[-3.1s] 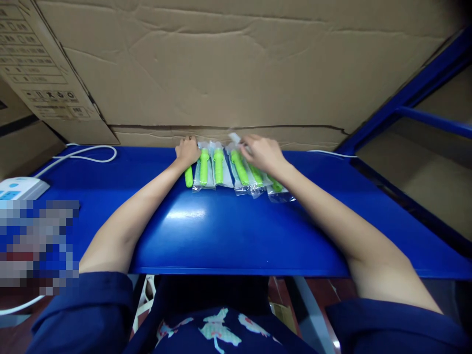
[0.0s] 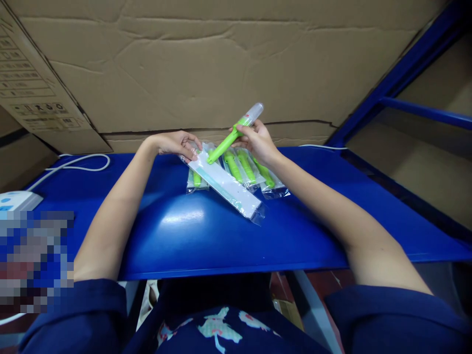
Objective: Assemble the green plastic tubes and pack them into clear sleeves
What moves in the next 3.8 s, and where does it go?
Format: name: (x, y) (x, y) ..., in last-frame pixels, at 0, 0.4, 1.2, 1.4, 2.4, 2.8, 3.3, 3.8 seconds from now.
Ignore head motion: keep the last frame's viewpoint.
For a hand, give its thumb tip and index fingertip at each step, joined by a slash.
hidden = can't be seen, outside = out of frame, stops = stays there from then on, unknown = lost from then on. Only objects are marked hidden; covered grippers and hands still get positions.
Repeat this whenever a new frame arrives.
green plastic tube with clear cap: (235, 134) (236, 133) (234, 126) (232, 135) (234, 136) (231, 151) (223, 156) (217, 154)
clear sleeve with white card: (226, 186) (228, 186) (222, 201) (227, 214) (200, 202) (208, 207) (201, 207) (187, 183)
left hand: (198, 160)/(203, 153) (201, 160)/(205, 153) (204, 169)/(209, 159) (211, 177)/(220, 161) (214, 168)/(226, 145) (224, 170)/(230, 152) (224, 171)/(232, 150) (220, 152)/(220, 138)
right hand: (231, 123)/(239, 121) (232, 123)/(240, 121) (233, 119)/(237, 111) (232, 125)/(235, 120) (227, 131)/(232, 129) (223, 134)/(233, 142) (238, 117)/(237, 116) (236, 123)/(241, 129)

